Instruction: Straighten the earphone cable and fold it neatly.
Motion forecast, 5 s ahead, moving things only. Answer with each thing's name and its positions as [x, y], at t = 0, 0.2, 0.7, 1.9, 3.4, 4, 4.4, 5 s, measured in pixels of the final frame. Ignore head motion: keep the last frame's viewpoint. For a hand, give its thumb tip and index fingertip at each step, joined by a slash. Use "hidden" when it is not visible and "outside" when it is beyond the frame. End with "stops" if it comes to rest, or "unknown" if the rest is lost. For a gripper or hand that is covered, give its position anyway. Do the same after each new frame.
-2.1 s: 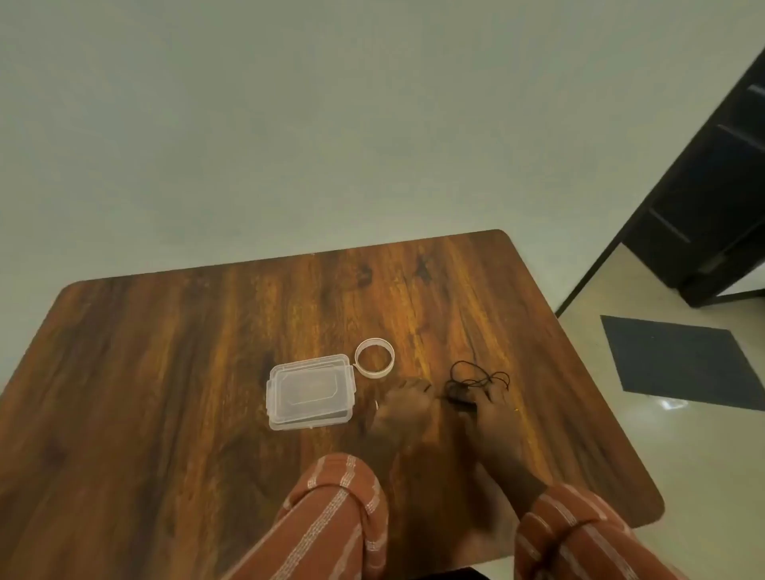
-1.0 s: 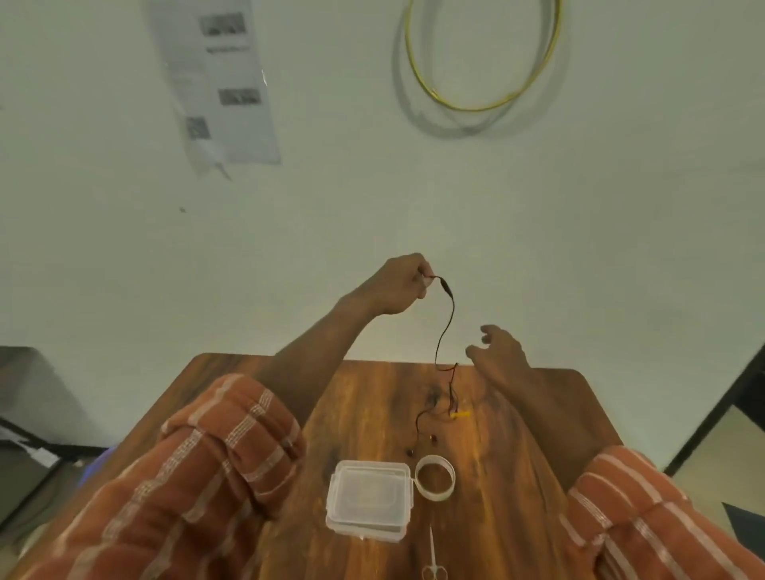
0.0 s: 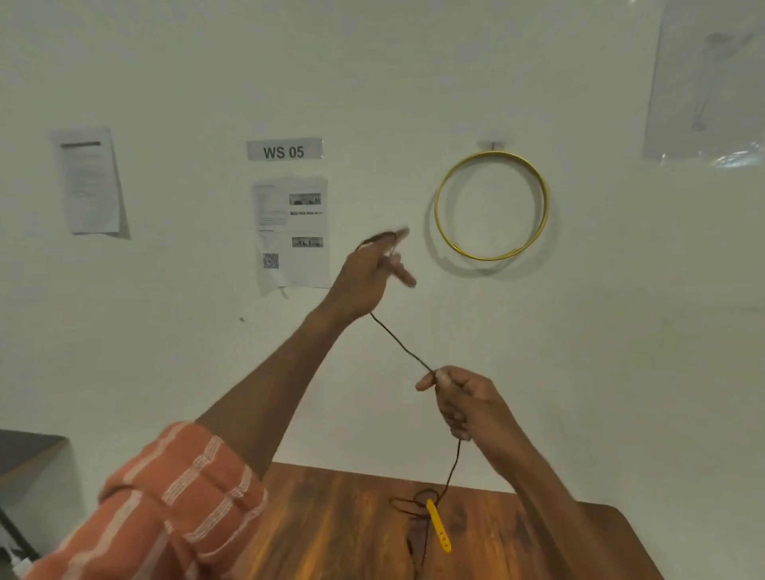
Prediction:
black earphones with yellow tie: [445, 425] [487, 426] [472, 407] [429, 295] [456, 340] [449, 435] [420, 447] [462, 473]
left hand: [395, 261]/[407, 243] [418, 332]/[442, 322] [355, 279]/[353, 289] [360, 253]/[360, 274] [332, 374]/[337, 390] [370, 354]/[372, 371] [384, 349]/[407, 342] [378, 298]/[360, 274]
right hand: [442, 367]/[424, 384] [469, 315]/[452, 333] [453, 379]/[451, 386] [489, 314]/[489, 334] [502, 290]/[504, 305] [421, 306]/[425, 325] [426, 327]/[422, 344] [410, 387]/[399, 405]

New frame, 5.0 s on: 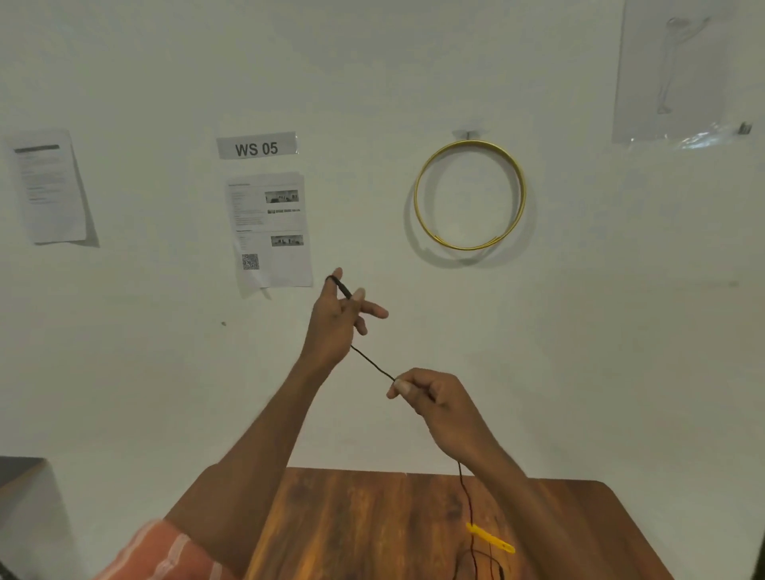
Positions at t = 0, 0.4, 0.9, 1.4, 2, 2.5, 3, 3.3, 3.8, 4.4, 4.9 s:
black earphones with yellow tie: [454, 460] [465, 414] [448, 436] [418, 390] [374, 400] [396, 319] [375, 300] [342, 350] [390, 349] [342, 348] [388, 360]
left hand: [361, 293]/[341, 269] [399, 343]/[432, 373] [383, 347]/[394, 369] [357, 313]/[367, 331] [306, 263]/[331, 261] [334, 311]/[336, 299] [339, 274]/[351, 280] [310, 235]/[317, 221] [379, 341]/[413, 356] [345, 282]/[344, 267] [368, 329]/[417, 339]
right hand: [398, 379]/[388, 398] [417, 300]/[415, 324] [407, 332]/[401, 352] [404, 375]/[392, 383] [378, 444]/[369, 439] [450, 300]/[438, 322] [411, 342]/[406, 347] [386, 437]/[375, 440] [449, 266]/[440, 282] [397, 412]/[382, 415] [416, 333]/[417, 342]

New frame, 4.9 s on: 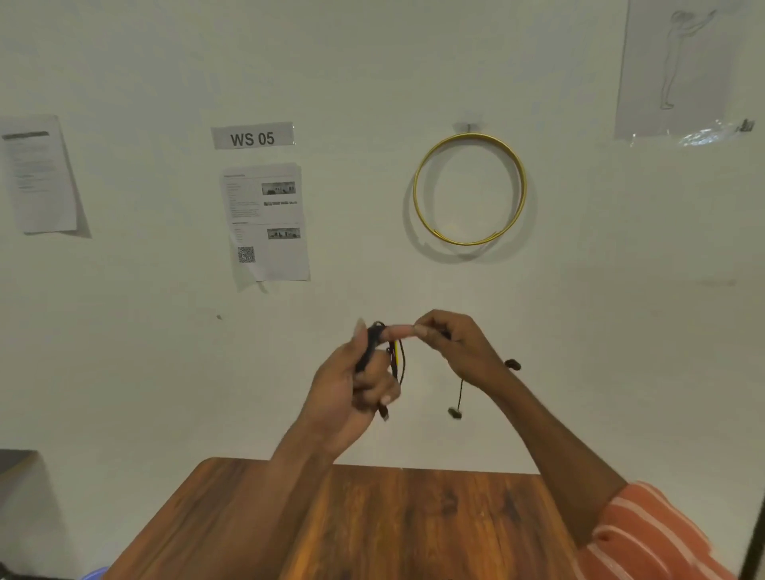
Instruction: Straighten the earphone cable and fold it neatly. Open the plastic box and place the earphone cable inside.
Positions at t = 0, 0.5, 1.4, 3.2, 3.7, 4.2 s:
black earphones with yellow tie: [386, 356] [363, 357] [401, 434] [437, 579] outside outside
left hand: [366, 324]/[416, 335] [372, 349]/[376, 362] [394, 399]/[406, 421] outside unknown
right hand: [415, 329]/[415, 338] [405, 396]/[396, 413] [409, 415]/[400, 426] [449, 560]/[445, 577] outside outside

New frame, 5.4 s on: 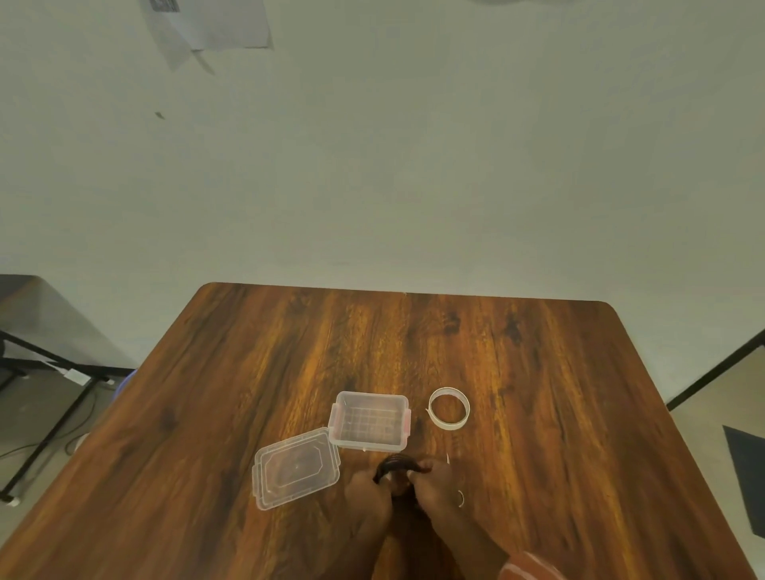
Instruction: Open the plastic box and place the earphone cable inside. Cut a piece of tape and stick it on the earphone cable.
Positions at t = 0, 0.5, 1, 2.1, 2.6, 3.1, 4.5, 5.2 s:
black earphones with yellow tie: [399, 471] [401, 476] [406, 488] stops
white tape roll: [448, 408] [449, 409] [432, 408] [424, 463] [414, 439] [424, 442] [449, 432] [467, 432]
small metal scissors: [454, 484] [454, 484] [454, 484] [454, 496] [477, 499] [498, 501] [445, 473] [439, 450]
left hand: [375, 470]/[372, 471] [388, 470]/[384, 469] [420, 402]/[413, 382] [390, 421]/[399, 430] [365, 412]/[370, 414] [377, 416]/[384, 416] [400, 401]/[404, 403] [412, 396]/[418, 401]
right hand: [413, 471]/[409, 469] [449, 433]/[442, 411] [446, 423]/[441, 420] [455, 497]/[451, 477] unknown

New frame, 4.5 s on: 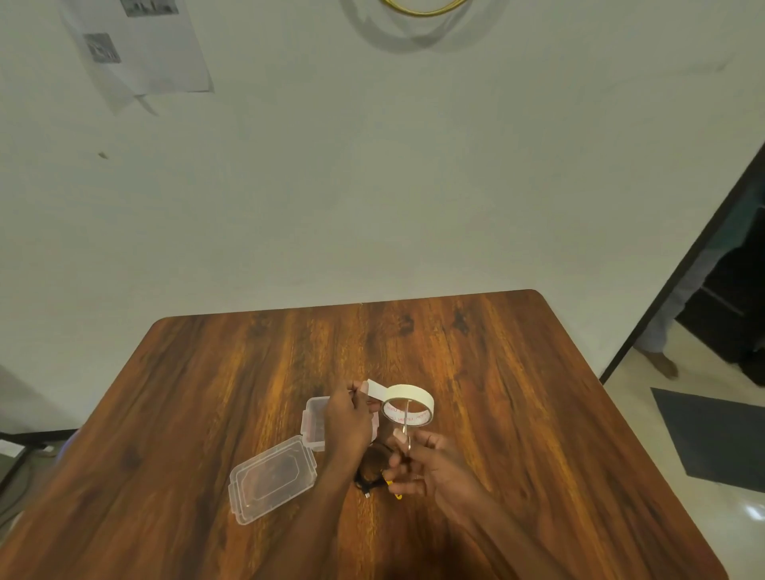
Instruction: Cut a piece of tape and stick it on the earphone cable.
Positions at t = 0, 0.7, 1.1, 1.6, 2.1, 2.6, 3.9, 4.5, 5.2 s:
black earphones with yellow tie: [375, 469] [375, 469] [375, 469] [375, 469] [375, 469] [375, 469] [375, 463] [379, 459] [370, 415]
white tape roll: [409, 405] [423, 398] [426, 392] [428, 426] [439, 425] [472, 427] [472, 440] stops
small metal scissors: [405, 431] [398, 410] [406, 408] [465, 458] [471, 462] [478, 466] stops
small piece of white tape: hidden hidden hidden [412, 407] [422, 406] [416, 387] [423, 462] [418, 464] [381, 419]
left hand: [362, 384]/[366, 386] [372, 376]/[377, 379] [376, 374]/[383, 377] [408, 407]/[411, 403] [418, 401]/[421, 403] [410, 380]/[408, 379] [371, 465]/[357, 463] [363, 453]/[367, 453] [368, 413]/[377, 395]
right hand: [389, 443]/[386, 451] [385, 406]/[374, 421] [392, 407]/[380, 423] [459, 472]/[468, 453] [458, 421]/[457, 419] [464, 437]/[467, 425] [423, 471]/[423, 466] [421, 474]/[421, 464] [382, 431]/[382, 427]

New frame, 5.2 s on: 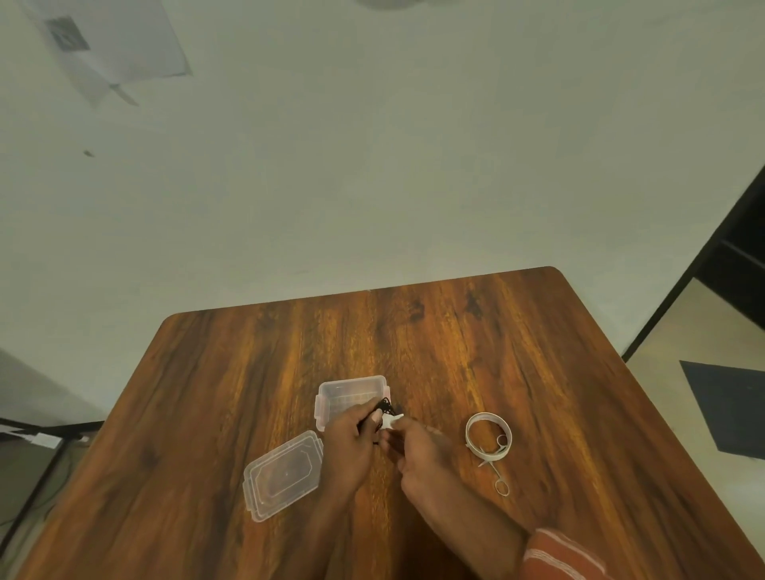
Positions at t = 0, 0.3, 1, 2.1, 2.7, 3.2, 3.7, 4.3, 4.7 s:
black earphones with yellow tie: [378, 416] [374, 406] [379, 411] [364, 403] [380, 429] [371, 433] [372, 435] [341, 374] [339, 389]
small piece of white tape: [390, 420] [385, 416] [382, 401] [377, 391] [374, 394] [369, 393] [375, 394] [357, 357] [350, 381]
left hand: [375, 415]/[384, 396] [372, 417]/[378, 394] [375, 412]/[375, 386] [379, 393]/[381, 380] [372, 398]/[376, 390] [365, 399]/[365, 397] [368, 399]/[373, 388] [359, 428]/[368, 416] [330, 385]/[339, 397]
right hand: [390, 433]/[391, 427] [384, 425]/[387, 424] [381, 415]/[386, 422] [404, 388]/[373, 390] [379, 399]/[374, 375] [385, 405]/[376, 388] [379, 397]/[381, 410] [363, 362]/[356, 374] [356, 384]/[348, 391]

